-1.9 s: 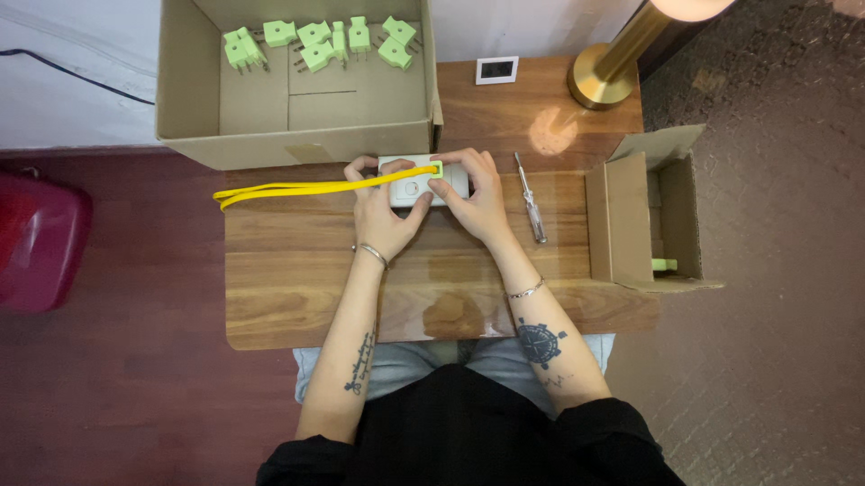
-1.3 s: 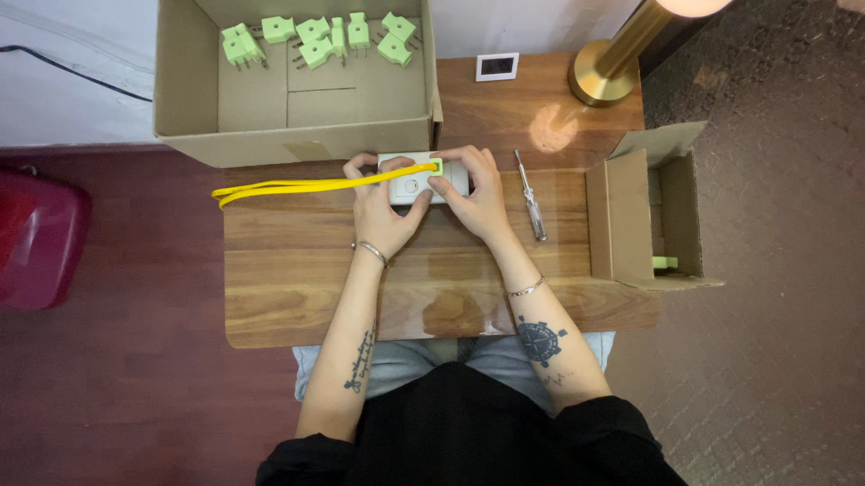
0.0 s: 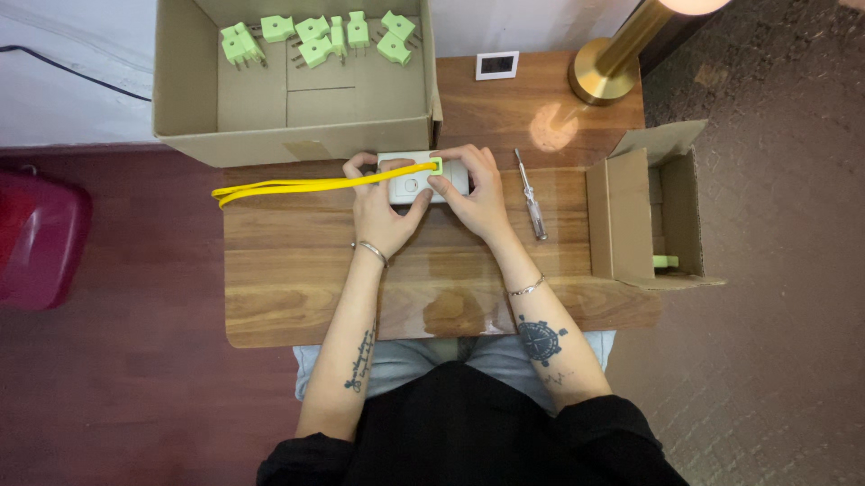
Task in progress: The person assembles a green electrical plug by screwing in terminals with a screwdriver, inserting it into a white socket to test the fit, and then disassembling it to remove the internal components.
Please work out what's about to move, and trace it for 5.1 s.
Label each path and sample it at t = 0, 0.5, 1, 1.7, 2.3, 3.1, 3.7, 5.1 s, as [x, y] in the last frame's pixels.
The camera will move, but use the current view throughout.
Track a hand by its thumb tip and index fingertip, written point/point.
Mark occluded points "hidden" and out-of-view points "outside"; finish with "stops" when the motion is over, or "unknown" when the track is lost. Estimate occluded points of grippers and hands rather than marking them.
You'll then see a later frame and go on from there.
left hand: [434, 193]/[409, 165] [433, 191]/[410, 166] [432, 190]/[409, 163] [433, 192]/[409, 166] [432, 191]/[411, 165] [432, 190]/[413, 166] [432, 189]/[414, 168] [407, 173]/[394, 152]

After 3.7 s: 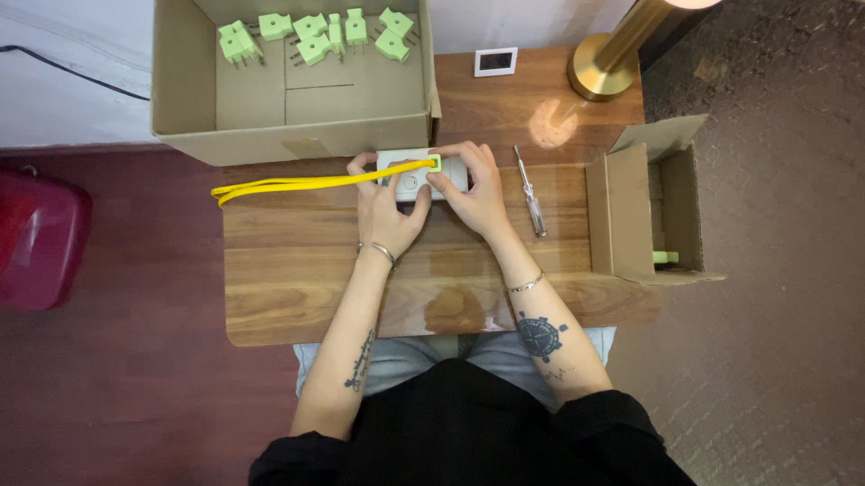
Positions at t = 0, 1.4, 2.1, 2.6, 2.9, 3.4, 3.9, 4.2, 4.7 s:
left hand: [431, 186]/[412, 165] [405, 170]/[392, 149] [410, 173]/[388, 171] [410, 174]/[389, 169] [410, 174]/[389, 169] [412, 173]/[391, 169] [418, 175]/[393, 168] [417, 175]/[392, 167] [414, 174]/[395, 157]

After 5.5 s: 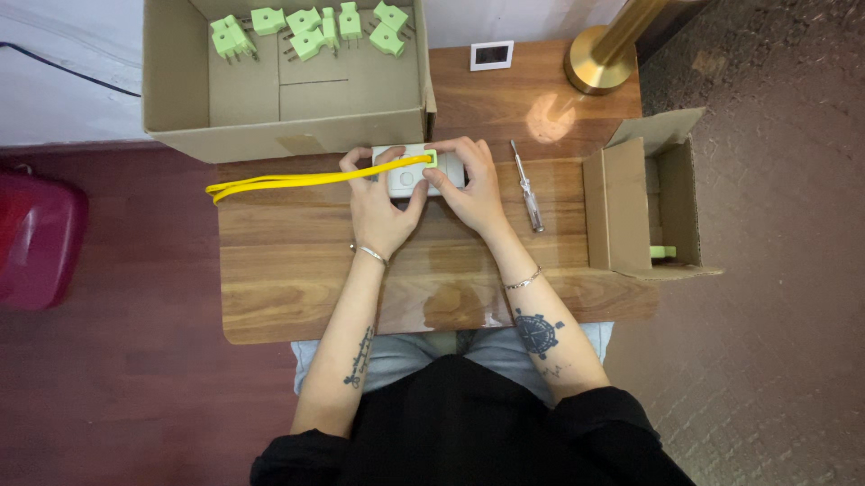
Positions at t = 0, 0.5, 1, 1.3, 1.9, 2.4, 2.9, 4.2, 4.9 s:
green plug with yellow cord: [430, 159] [430, 161] [429, 162] [429, 162] [430, 161] [435, 169] [465, 206] [477, 233] [476, 231]
left hand: [427, 183]/[402, 152] [427, 186]/[404, 152] [426, 185]/[405, 152] [426, 185]/[405, 151] [426, 185]/[405, 152] [429, 186]/[405, 152] [461, 253]/[453, 247] [479, 244]/[471, 226] [479, 242]/[469, 226]
right hand: [421, 169]/[428, 147] [420, 174]/[427, 145] [422, 176]/[424, 149] [421, 175]/[425, 150] [418, 176]/[425, 152] [426, 183]/[432, 149] [457, 222]/[468, 193] [517, 208]/[544, 211] [511, 200]/[528, 195]

